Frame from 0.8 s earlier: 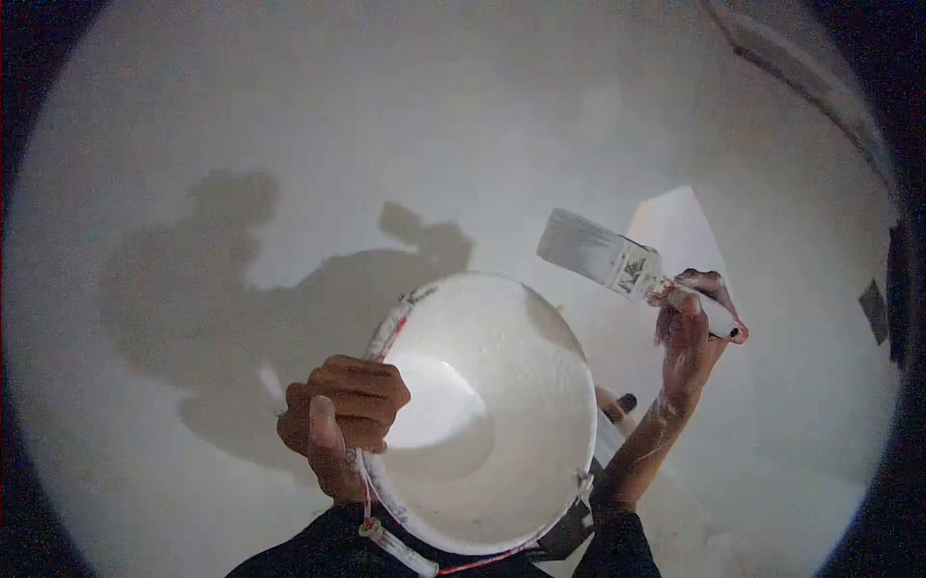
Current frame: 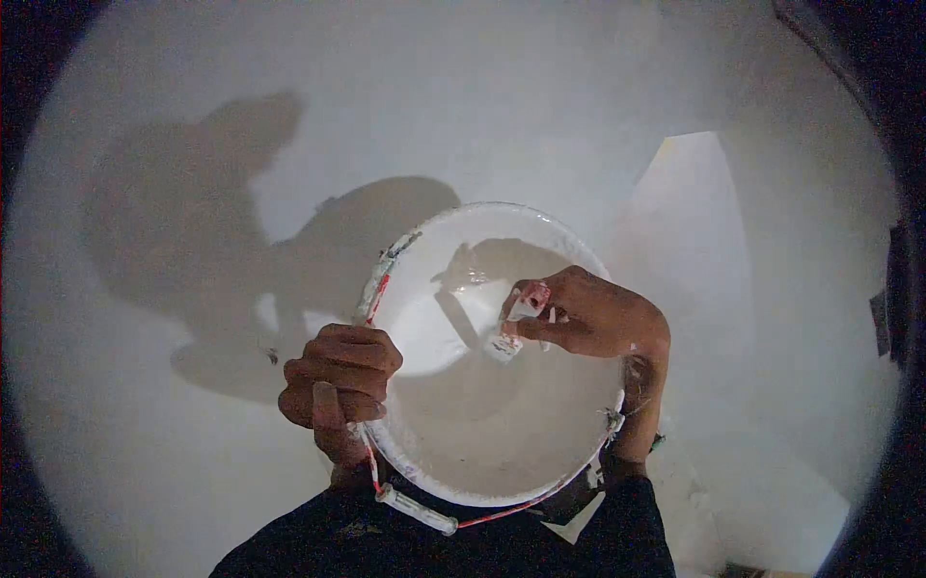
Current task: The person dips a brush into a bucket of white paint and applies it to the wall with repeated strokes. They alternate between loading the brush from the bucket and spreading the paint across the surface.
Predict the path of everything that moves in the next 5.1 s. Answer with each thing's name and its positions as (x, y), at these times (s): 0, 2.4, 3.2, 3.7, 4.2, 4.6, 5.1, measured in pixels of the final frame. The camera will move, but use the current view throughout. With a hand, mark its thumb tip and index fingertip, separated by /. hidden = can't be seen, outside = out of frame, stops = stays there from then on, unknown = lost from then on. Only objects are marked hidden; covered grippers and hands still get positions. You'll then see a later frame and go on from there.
white paint bucket: (489, 355) (502, 347) (498, 355) (492, 362) (506, 367) (511, 350) (490, 336)
paintbrush with orange handle: (514, 327) (673, 231) (650, 232) (692, 210) (652, 183) outside (506, 11)
left hand: (333, 400)/(367, 409) (342, 369)/(338, 383) (347, 387)/(363, 406) (310, 384)/(319, 406) (316, 382)/(367, 396) (338, 363)/(376, 368) (298, 342)/(339, 361)
right hand: (515, 331)/(514, 317) (732, 206)/(712, 195) (691, 197)/(685, 202) (728, 196)/(733, 203) (681, 199)/(665, 180) (604, 37)/outside (532, 31)/(510, 10)

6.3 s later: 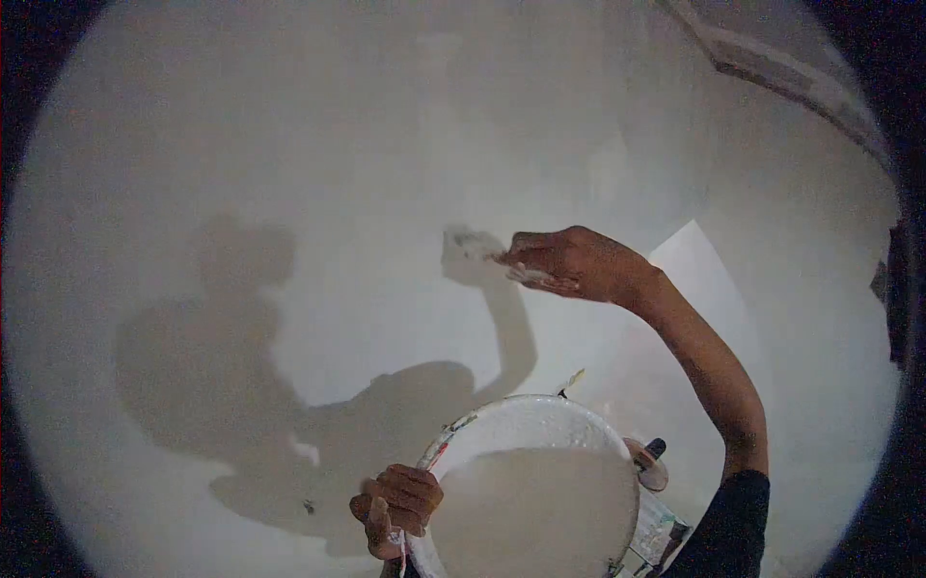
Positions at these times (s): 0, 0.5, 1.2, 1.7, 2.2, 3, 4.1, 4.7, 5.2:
paintbrush with orange handle: (501, 260) (485, 181) (515, 231) (474, 158) (519, 175) (524, 242) (484, 197) (454, 102) (452, 142)
left hand: (363, 505)/(408, 525) (386, 510)/(413, 527) (379, 513)/(415, 527) (370, 510)/(419, 529) (395, 497)/(397, 520) (355, 512)/(409, 528) (340, 491)/(355, 513) (395, 485)/(405, 507) (416, 490)/(428, 485)
right hand: (524, 279)/(502, 250) (520, 213)/(495, 183) (533, 248)/(507, 228) (505, 191)/(481, 158) (535, 194)/(512, 168) (546, 254)/(528, 231) (508, 207)/(505, 189) (499, 163)/(468, 130) (496, 175)/(471, 148)

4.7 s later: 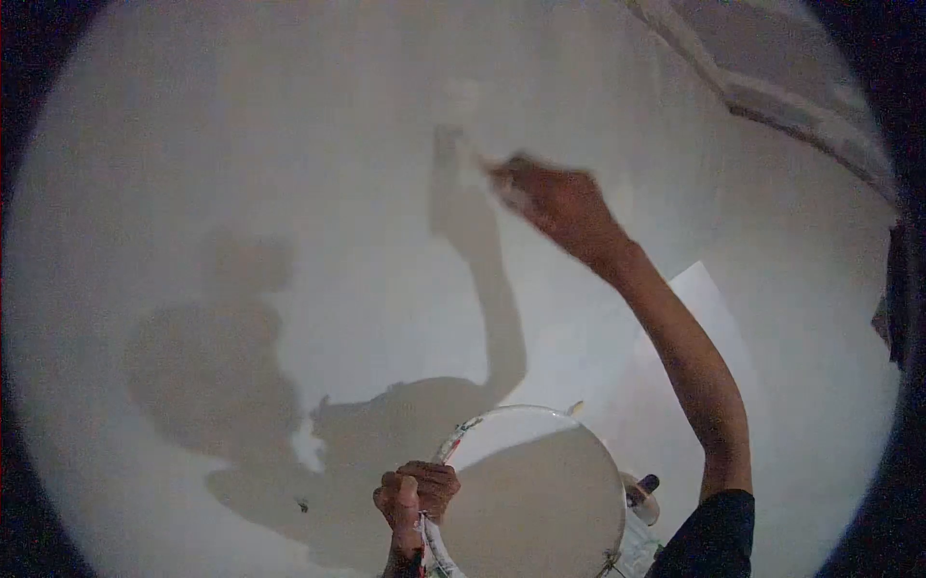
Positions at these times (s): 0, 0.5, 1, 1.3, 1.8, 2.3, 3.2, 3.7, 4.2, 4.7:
white paint bucket: (527, 496) (520, 498) (522, 492) (520, 490) (517, 489) (481, 463) (541, 487) (545, 486) (541, 492) (539, 502)
paintbrush with orange handle: (486, 168) (481, 199) (481, 157) (488, 179) (607, 428) (498, 463) (616, 372) (667, 393) (685, 365) (588, 224)
left hand: (405, 473)/(412, 492) (425, 475)/(434, 476) (430, 481)/(434, 474) (428, 482)/(425, 475) (421, 484)/(421, 506) (400, 501)/(408, 521) (417, 519)/(426, 532) (414, 503)/(443, 522) (407, 502)/(422, 530) (410, 484)/(435, 490)
right hand: (516, 220)/(495, 191) (513, 230)/(495, 205) (509, 195)/(491, 167) (508, 230)/(495, 201) (608, 405)/(612, 385) (510, 475)/(509, 466) (640, 350)/(630, 347) (695, 368)/(691, 363) (706, 347)/(700, 335) (611, 251)/(607, 212)

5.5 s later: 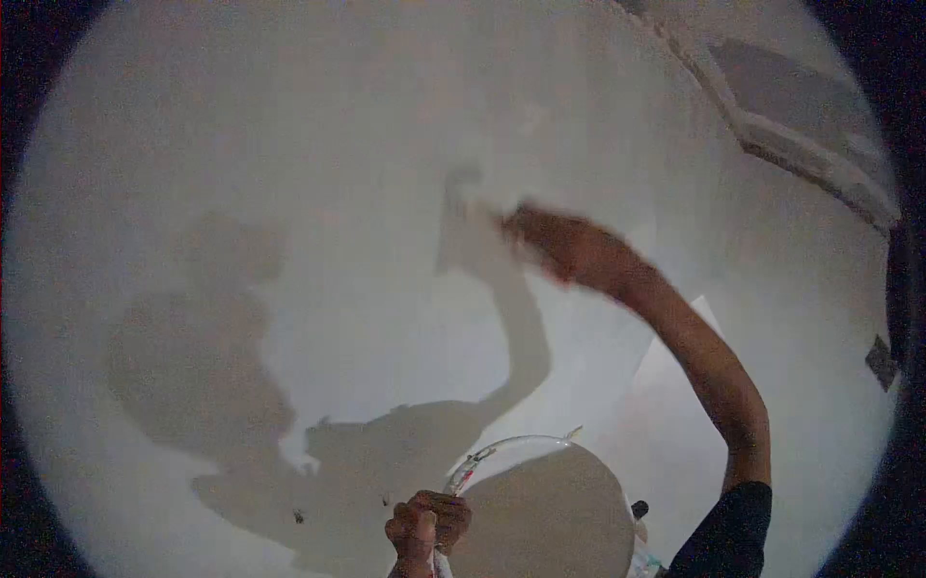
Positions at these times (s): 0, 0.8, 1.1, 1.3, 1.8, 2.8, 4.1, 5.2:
white paint bucket: (537, 512) (539, 521) (538, 524) (529, 522) (529, 524) (522, 526) (534, 520) (537, 533)
paintbrush with orange handle: (501, 221) (559, 157) (539, 262) (533, 156) (498, 213) (479, 214) (497, 258) (633, 416)
left hand: (415, 500)/(416, 510) (417, 509)/(427, 521) (407, 504)/(428, 525) (428, 507)/(440, 523) (428, 520)/(436, 511) (441, 514)/(453, 516) (445, 516)/(452, 513) (420, 505)/(404, 507)
right hand: (535, 252)/(511, 221) (566, 207)/(552, 172) (551, 282)/(528, 260) (539, 199)/(528, 168) (515, 242)/(497, 206) (493, 233)/(484, 212) (525, 271)/(501, 239) (631, 432)/(644, 410)

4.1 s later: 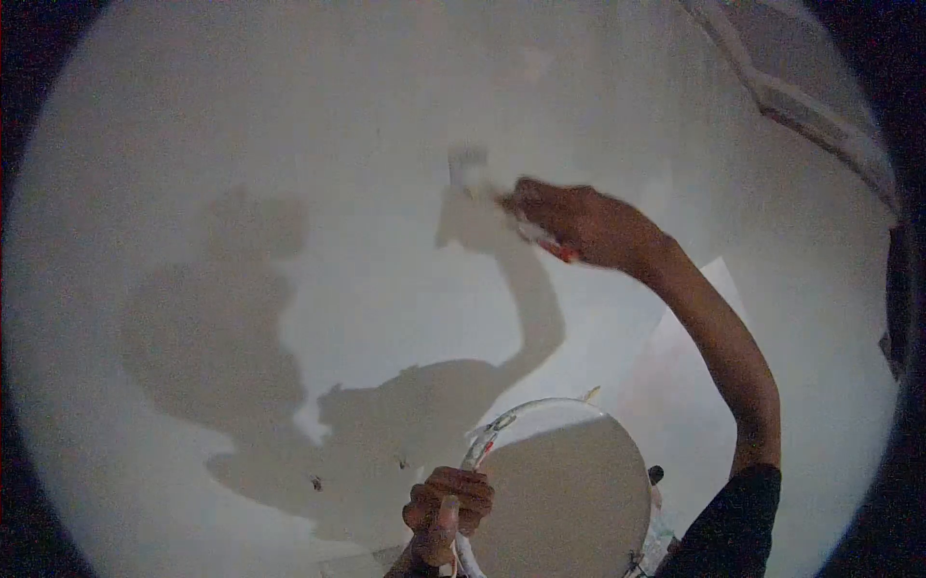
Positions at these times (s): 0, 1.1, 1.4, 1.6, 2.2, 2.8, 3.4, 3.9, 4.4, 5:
white paint bucket: (556, 491) (559, 505) (550, 507) (570, 491) (572, 476) (567, 486) (567, 495) (566, 498) (562, 502) (584, 518)
paintbrush with orange handle: (506, 207) (659, 377) (617, 470) (575, 467) (571, 463) (635, 383) (693, 399) (652, 412) (710, 376) (679, 367)
left hand: (462, 490)/(470, 485) (435, 480)/(419, 481) (443, 485)/(433, 501) (480, 502)/(459, 528) (490, 518)/(480, 528) (462, 513)/(470, 524) (446, 496)/(463, 517) (450, 494)/(453, 513) (445, 490)/(450, 513) (461, 495)/(464, 510)
right hand: (537, 219)/(509, 186) (657, 394)/(669, 371) (621, 479)/(622, 461) (577, 482)/(571, 469) (575, 472)/(570, 460) (651, 371)/(645, 368) (722, 389)/(714, 380) (664, 396)/(666, 390) (734, 366)/(726, 360) (684, 377)/(682, 356)

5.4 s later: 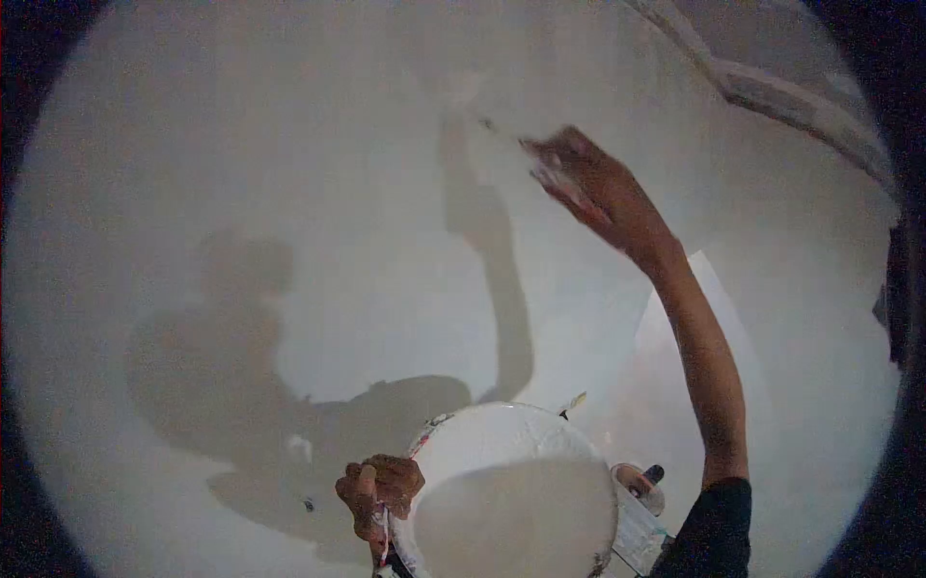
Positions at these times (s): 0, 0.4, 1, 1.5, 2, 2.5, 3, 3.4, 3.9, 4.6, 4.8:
paintbrush with orange handle: (532, 156) (511, 224) (511, 252) (507, 174) (483, 103) (488, 204) (513, 189) (510, 266) (517, 277) (525, 196) (508, 177)
left hand: (363, 484)/(383, 503) (353, 480)/(377, 501) (353, 477)/(384, 505) (353, 485)/(388, 501) (348, 481)/(384, 498) (349, 469)/(384, 500) (348, 481)/(371, 493) (360, 482)/(384, 496) (358, 496)/(376, 484) (365, 492)/(381, 494) (348, 473)/(373, 502)
right hand: (555, 182)/(540, 142) (526, 232)/(510, 213) (524, 252)/(506, 236) (528, 193)/(517, 164) (489, 135)/(478, 111) (500, 223)/(480, 198) (531, 216)/(512, 191) (531, 274)/(509, 247) (533, 283)/(514, 254) (544, 233)/(531, 203) (527, 209)/(516, 178)

